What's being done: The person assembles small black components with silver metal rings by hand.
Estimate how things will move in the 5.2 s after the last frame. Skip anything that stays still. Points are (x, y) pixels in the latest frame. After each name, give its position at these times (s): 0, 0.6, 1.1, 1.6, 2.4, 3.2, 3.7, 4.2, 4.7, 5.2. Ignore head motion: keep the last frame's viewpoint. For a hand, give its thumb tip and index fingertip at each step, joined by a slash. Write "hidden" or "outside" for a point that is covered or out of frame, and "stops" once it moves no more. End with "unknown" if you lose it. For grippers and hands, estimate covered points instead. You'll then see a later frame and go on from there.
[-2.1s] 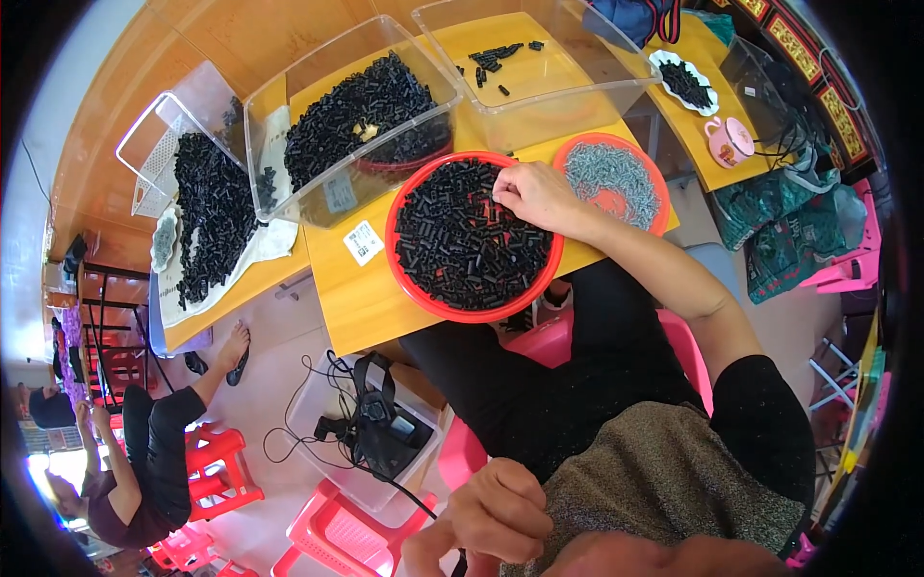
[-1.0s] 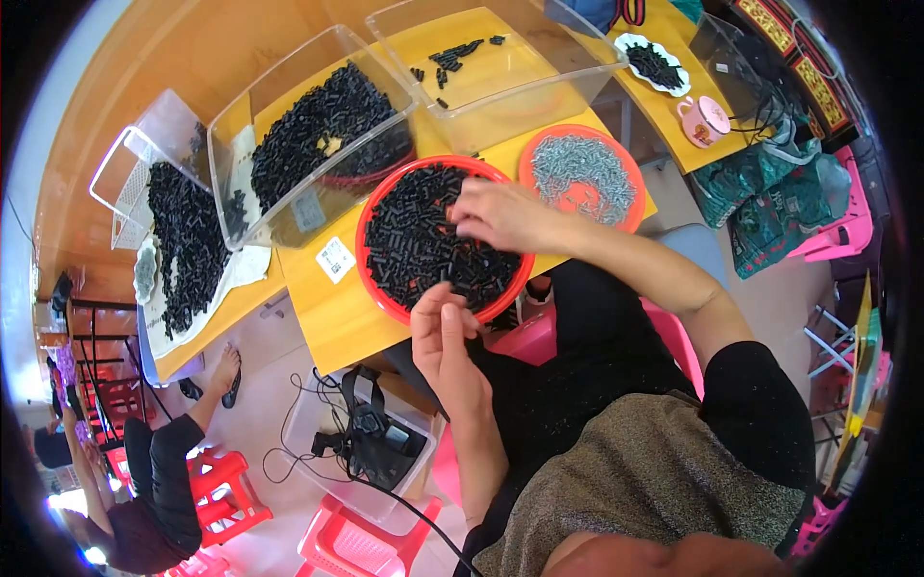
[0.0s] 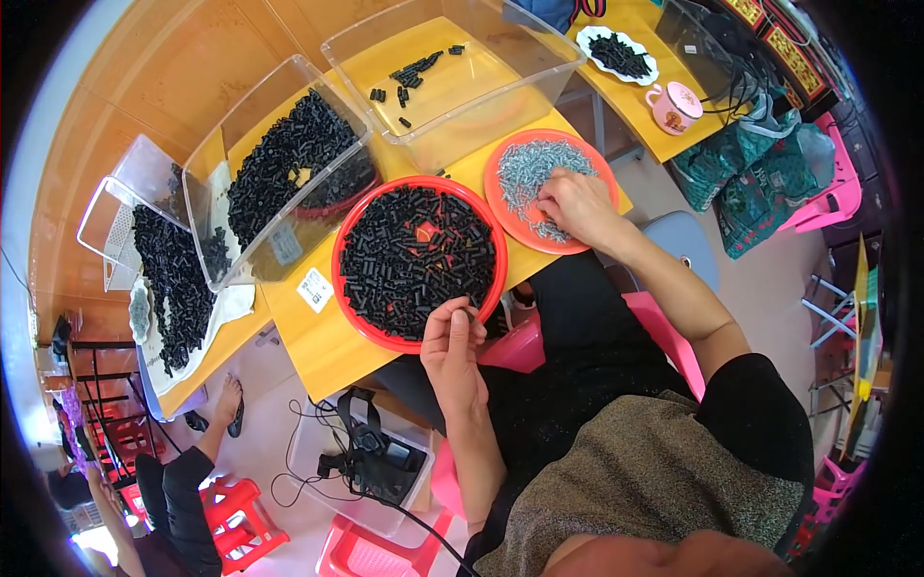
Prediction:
small black plastic component: hidden hidden hidden hidden hidden hidden (494, 276) (490, 291) stops
small silver metal spring: hidden (542, 246) (552, 252) (547, 240) (559, 230) (535, 242) hidden hidden hidden hidden
left hand: (459, 313)/(461, 299) (539, 260)/(538, 247) (547, 259)/(545, 253) (546, 248)/(545, 243) (556, 238)/(553, 231) (531, 250)/(535, 243) (480, 278)/(484, 255) (478, 289)/(476, 267) (480, 294)/(454, 266) (479, 295)/(467, 267)
right hand: (545, 206)/(551, 202) (550, 245)/(551, 252) (559, 249)/(562, 258) (559, 235)/(560, 236) (569, 230)/(571, 233) (550, 240)/(545, 236) (519, 276)/(509, 266) (509, 276)/(502, 270) (506, 287)/(498, 285) (507, 295)/(504, 289)

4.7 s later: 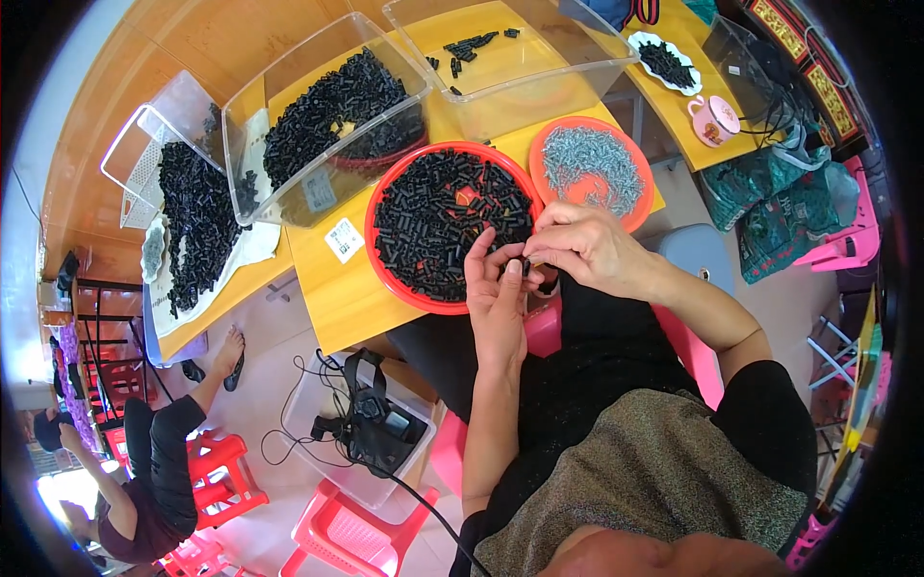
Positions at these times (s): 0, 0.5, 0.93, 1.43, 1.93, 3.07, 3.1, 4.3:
small black plastic component: (523, 265) (527, 263) (487, 257) (449, 261) (442, 262) (479, 262) (479, 262) (503, 269)
left hand: (516, 261)/(492, 231) (515, 261)/(506, 233) (472, 262)/(480, 247) (432, 269)/(441, 251) (425, 269)/(433, 251) (465, 266)/(469, 244) (465, 266)/(469, 245) (495, 273)/(496, 257)
right hand: (544, 256)/(536, 253) (545, 263)/(541, 258) (512, 219)/(513, 221) (496, 169)/(487, 173) (482, 184)/(485, 178) (503, 264)/(505, 243) (503, 265)/(506, 242) (521, 290)/(500, 255)

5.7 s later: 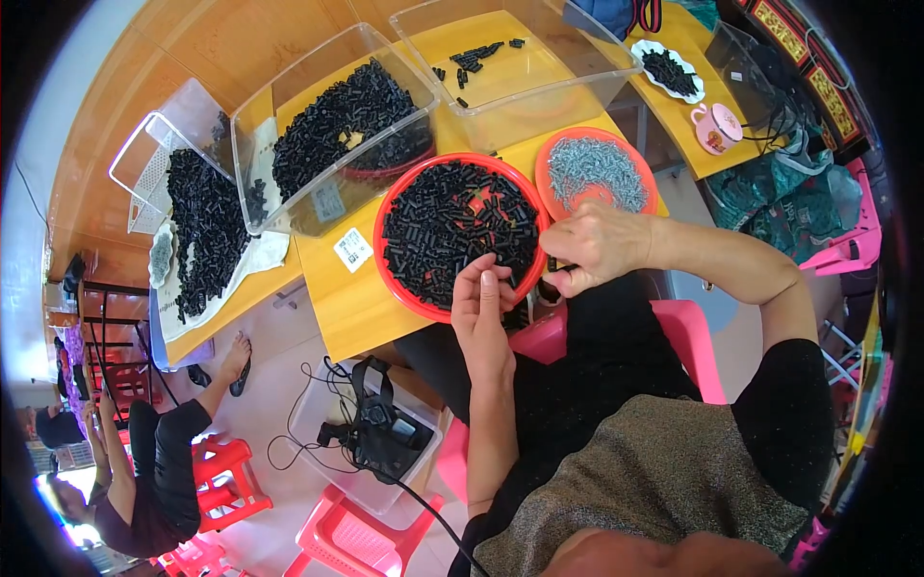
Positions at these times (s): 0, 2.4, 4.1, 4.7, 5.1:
left hand: (486, 272)/(492, 257) (461, 274)/(465, 260) stops
right hand: (557, 275)/(574, 251) (527, 196)/(520, 199) (477, 181)/(477, 183) (470, 188)/(478, 187) (473, 199)/(480, 193)

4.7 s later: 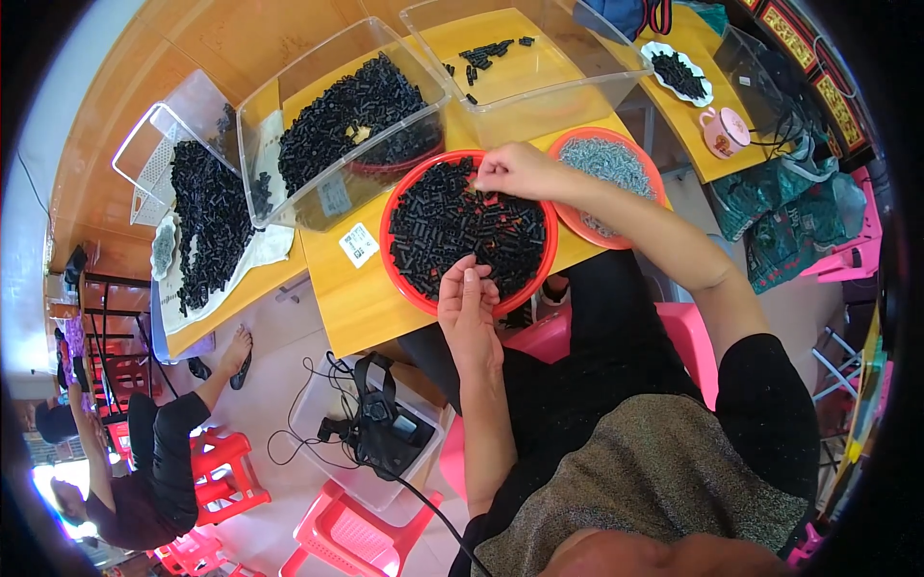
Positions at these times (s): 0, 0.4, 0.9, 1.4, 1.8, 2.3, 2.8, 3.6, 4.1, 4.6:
small silver metal spring: hidden hidden hidden hidden hidden (552, 249) (515, 273) (524, 280) hidden hidden
left hand: (467, 271)/(470, 258) (466, 271)/(469, 257) (473, 271)/(475, 252) (479, 271)/(478, 249) (498, 276)/(496, 256) (498, 275)/(502, 262) (503, 274)/(507, 260) (515, 277)/(526, 269) (511, 276)/(518, 268) (500, 277)/(505, 270)
right hand: (477, 185)/(485, 184) (480, 197)/(487, 191) (493, 283)/(494, 273) (617, 186)/(615, 193) (601, 191)/(603, 187) (570, 253)/(573, 242) (539, 280)/(542, 268) (529, 274)/(488, 231) (539, 274)/(531, 264) (541, 283)/(531, 274)

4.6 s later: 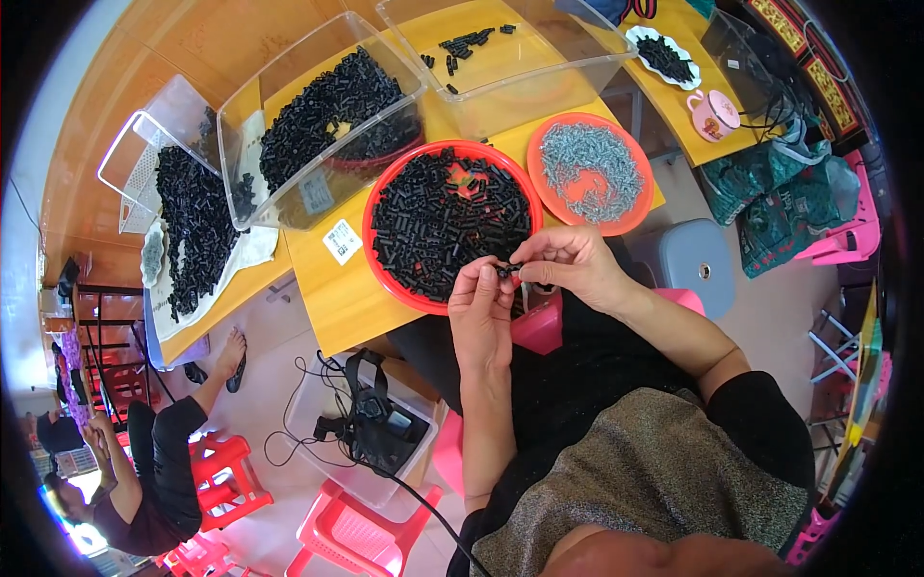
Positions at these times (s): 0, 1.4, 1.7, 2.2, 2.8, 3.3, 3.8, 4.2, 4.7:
small black plastic component: (505, 270) (500, 275) (501, 271) (521, 272) (561, 297) hidden hidden hidden hidden
left hand: (485, 269)/(490, 261) (492, 276)/(483, 262) (495, 274)/(486, 257) (520, 278)/(507, 251) (555, 292)/(545, 255) (505, 271)/(531, 253) (460, 261)/(480, 252) stops
right hand: (526, 274)/(515, 265) (525, 281)/(518, 276) (524, 281)/(521, 279) (543, 288)/(529, 255) (569, 312)/(571, 281) (549, 250)/(560, 234) (491, 155)/(491, 152) (504, 157)/(503, 160) (493, 157)/(485, 159)

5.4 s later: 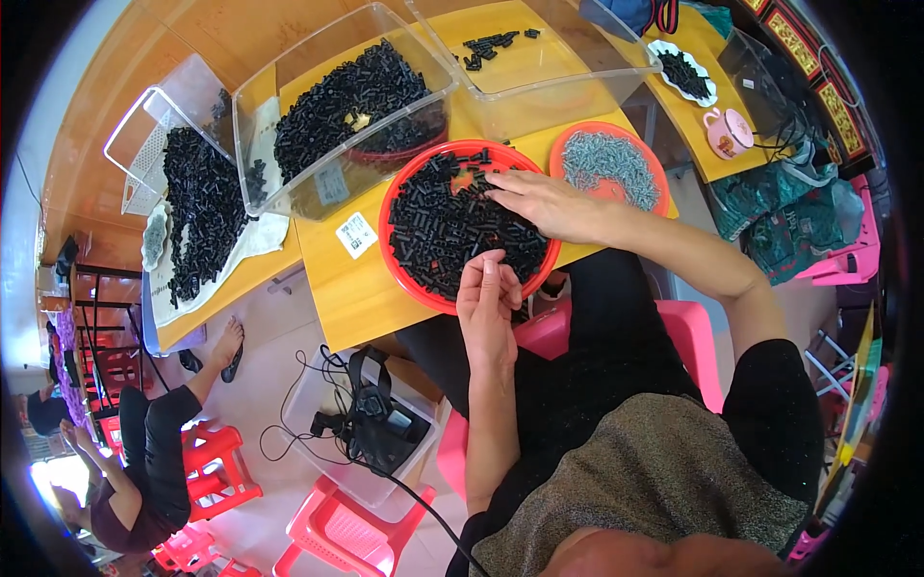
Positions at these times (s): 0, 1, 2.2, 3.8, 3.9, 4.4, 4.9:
right hand: (521, 208)/(492, 191) (467, 178)/(442, 171) (492, 168)/(489, 168) (648, 148)/(625, 160) (645, 148)/(619, 160) (641, 158)/(619, 165) (615, 191)/(599, 189)

